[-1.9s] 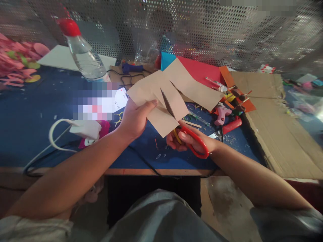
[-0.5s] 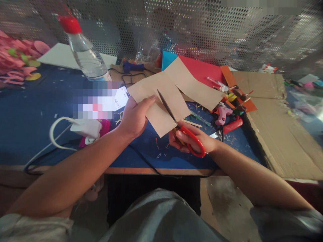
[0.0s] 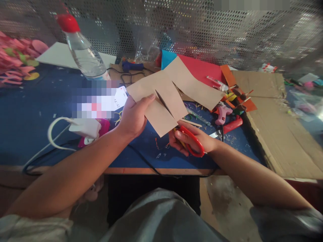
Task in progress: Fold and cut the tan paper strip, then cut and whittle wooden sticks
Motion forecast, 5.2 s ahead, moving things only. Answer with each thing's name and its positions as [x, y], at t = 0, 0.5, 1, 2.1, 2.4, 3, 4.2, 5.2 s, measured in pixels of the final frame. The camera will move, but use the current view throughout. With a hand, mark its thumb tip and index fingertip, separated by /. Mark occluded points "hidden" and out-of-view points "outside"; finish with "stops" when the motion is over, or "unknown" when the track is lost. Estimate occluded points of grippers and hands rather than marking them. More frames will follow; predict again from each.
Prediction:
tan paper sheet: [157, 99] [156, 99] [156, 99] [142, 76] [156, 86] [165, 94] [162, 94] [161, 93]
left hand: [158, 92]/[156, 82] [158, 93]/[154, 81] [151, 91]/[153, 86] [158, 97]/[117, 49] [155, 100]/[142, 66] [169, 118]/[161, 67] [171, 126]/[162, 72] [172, 125]/[162, 72]
right hand: [174, 132]/[175, 138] [172, 133]/[175, 138] [168, 137]/[174, 139] [172, 138]/[169, 132] [175, 144]/[171, 136] [185, 147]/[181, 150] [185, 137]/[178, 146] [180, 135]/[178, 145]

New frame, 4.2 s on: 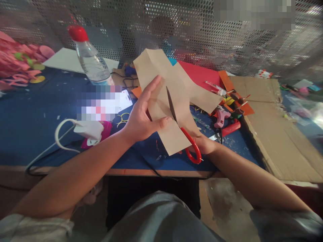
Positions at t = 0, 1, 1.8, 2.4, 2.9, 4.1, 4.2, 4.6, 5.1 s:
red-handled scissors: [181, 128] [180, 128] [179, 127] [179, 126] [179, 127] [188, 145] [189, 147] [184, 129] [180, 128]
left hand: [172, 128]/[164, 78] [172, 127]/[164, 77] [172, 125]/[162, 74] [172, 124]/[163, 77] [170, 128]/[162, 77] [158, 104]/[153, 74] [155, 102]/[153, 75] [154, 102]/[153, 77] [154, 100]/[153, 79]
right hand: [185, 138]/[179, 148] [181, 137]/[178, 147] [177, 135]/[180, 151] [176, 135]/[179, 153] [177, 134]/[177, 150] [174, 135]/[171, 146] [175, 135]/[171, 146] [179, 134]/[177, 148] [177, 135]/[165, 137]

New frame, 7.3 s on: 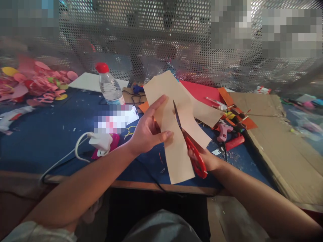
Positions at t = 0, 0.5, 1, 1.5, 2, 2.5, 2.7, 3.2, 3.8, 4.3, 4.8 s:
tan paper sheet: [174, 120] [176, 119] [172, 114] [168, 112] [168, 110] [166, 109] [166, 109] [165, 109] [162, 109] [149, 107] [153, 107]
red-handled scissors: hidden [188, 138] [187, 137] [185, 137] [185, 137] [184, 136] [184, 136] [184, 135] [183, 138] [177, 141] [176, 141]
left hand: [174, 134]/[165, 96] [177, 138]/[169, 98] [178, 145]/[171, 101] [178, 142]/[169, 99] [177, 143]/[168, 99] [177, 142]/[169, 97] [178, 141]/[170, 97] [179, 142]/[170, 99] [175, 138]/[166, 96] [155, 108]/[146, 92] [155, 105]/[146, 93]

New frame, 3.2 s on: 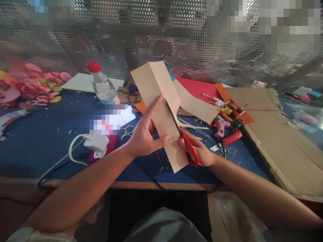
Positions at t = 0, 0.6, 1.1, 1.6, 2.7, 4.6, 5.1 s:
tan paper sheet: [160, 108] [156, 108] [143, 106] [148, 106] [163, 115] [165, 121] [165, 121]
red-handled scissors: [181, 133] [180, 136] [174, 139] [173, 139] hidden [178, 135] [178, 135]
left hand: [175, 141]/[164, 97] [170, 136]/[160, 94] [149, 107]/[140, 91] [149, 104]/[141, 91] [158, 112]/[165, 114] [161, 115]/[175, 115] [162, 115]/[174, 115]
right hand: [177, 139]/[166, 130] [176, 140]/[163, 130] [170, 145]/[166, 134] [169, 146]/[166, 136] unknown

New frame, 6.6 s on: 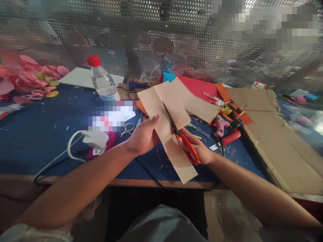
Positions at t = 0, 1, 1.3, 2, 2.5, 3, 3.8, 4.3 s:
tan paper sheet: [166, 120] [165, 119] [165, 119] [160, 123] [161, 124] [165, 128] [170, 133] [170, 135]
left hand: [166, 114]/[176, 114] [163, 112]/[176, 113] [160, 109]/[175, 112] [148, 102]/[133, 85] [154, 102]/[143, 89] [159, 107]/[148, 92] [173, 123]/[161, 99] [175, 126]/[165, 101]

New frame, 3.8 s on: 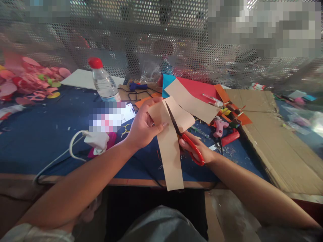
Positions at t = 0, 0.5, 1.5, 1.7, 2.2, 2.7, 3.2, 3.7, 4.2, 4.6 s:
tan paper sheet: [169, 132] [170, 135] [170, 135] [170, 135] [170, 135] [170, 136] [169, 137] [169, 140] [169, 145] [168, 146]
right hand: [179, 140]/[174, 142] [181, 139]/[181, 146] [180, 138]/[182, 144] [180, 137]/[182, 144] [180, 137]/[180, 143] [180, 137]/[179, 142] [178, 137]/[179, 142] [177, 138]/[169, 137] stops

